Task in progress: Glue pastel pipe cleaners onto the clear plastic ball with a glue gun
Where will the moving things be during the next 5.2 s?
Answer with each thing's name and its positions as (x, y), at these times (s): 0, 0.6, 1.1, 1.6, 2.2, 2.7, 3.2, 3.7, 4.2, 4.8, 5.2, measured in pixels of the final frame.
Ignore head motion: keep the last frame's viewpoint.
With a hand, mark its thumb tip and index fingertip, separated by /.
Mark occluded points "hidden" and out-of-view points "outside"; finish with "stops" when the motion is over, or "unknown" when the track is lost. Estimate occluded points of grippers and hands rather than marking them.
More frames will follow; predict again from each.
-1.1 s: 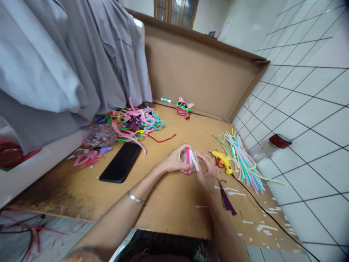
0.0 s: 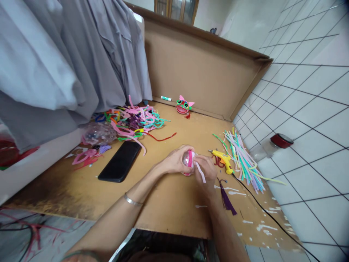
pale pink pipe cleaner: (199, 170) (201, 169) (200, 171) (189, 154) stops
yellow glue gun: (224, 158) (224, 158) (224, 158) (222, 156) (223, 156) (214, 149) stops
left hand: (191, 171)/(194, 154) (192, 171)/(194, 154) (191, 170)/(193, 154) (191, 164)/(188, 148) stops
right hand: (196, 163)/(192, 161) (196, 163)/(192, 162) (196, 163)/(191, 160) (219, 155)/(223, 152) (221, 158)/(228, 161) (214, 155)/(219, 151) (212, 156)/(216, 153) stops

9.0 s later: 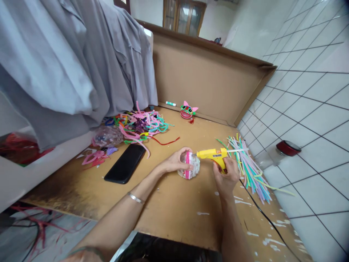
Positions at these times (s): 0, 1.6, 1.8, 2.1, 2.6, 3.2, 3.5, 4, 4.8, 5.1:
pale pink pipe cleaner: (191, 159) (191, 159) (191, 159) (192, 160) (193, 160) (201, 164) (201, 164) (203, 167) stops
yellow glue gun: (215, 155) hidden (228, 160) (222, 162) (225, 164) stops

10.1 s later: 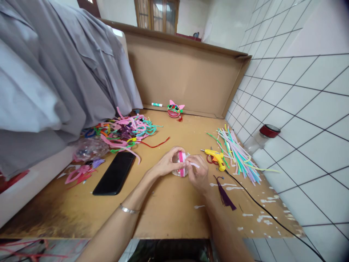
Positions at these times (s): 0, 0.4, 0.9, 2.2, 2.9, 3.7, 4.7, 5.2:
pale pink pipe cleaner: (193, 164) (193, 163) (192, 162) (183, 152) stops
yellow glue gun: (217, 156) (217, 156) (217, 156) (217, 148) (204, 148) stops
left hand: (186, 165)/(184, 154) (186, 166)/(185, 154) (187, 174)/(186, 154) (185, 165)/(181, 151) stops
right hand: (188, 163)/(185, 163) (189, 162)/(186, 163) (189, 161)/(185, 161) (214, 153)/(222, 152) (205, 154)/(209, 150) stops

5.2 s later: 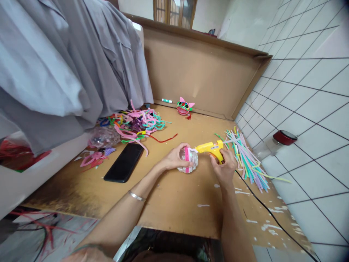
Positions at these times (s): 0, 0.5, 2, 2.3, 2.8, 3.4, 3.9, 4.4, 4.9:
yellow glue gun: (212, 148) (214, 148) (212, 148) (213, 148) (213, 148) (213, 148) (222, 147) (216, 156) (209, 155)
right hand: (212, 154)/(216, 152) (214, 154)/(218, 152) (213, 154)/(216, 151) (214, 154)/(218, 152) (213, 154)/(217, 152) (213, 155)/(217, 152) (218, 152)/(221, 154) (214, 157)/(221, 159) (200, 154)/(198, 146)

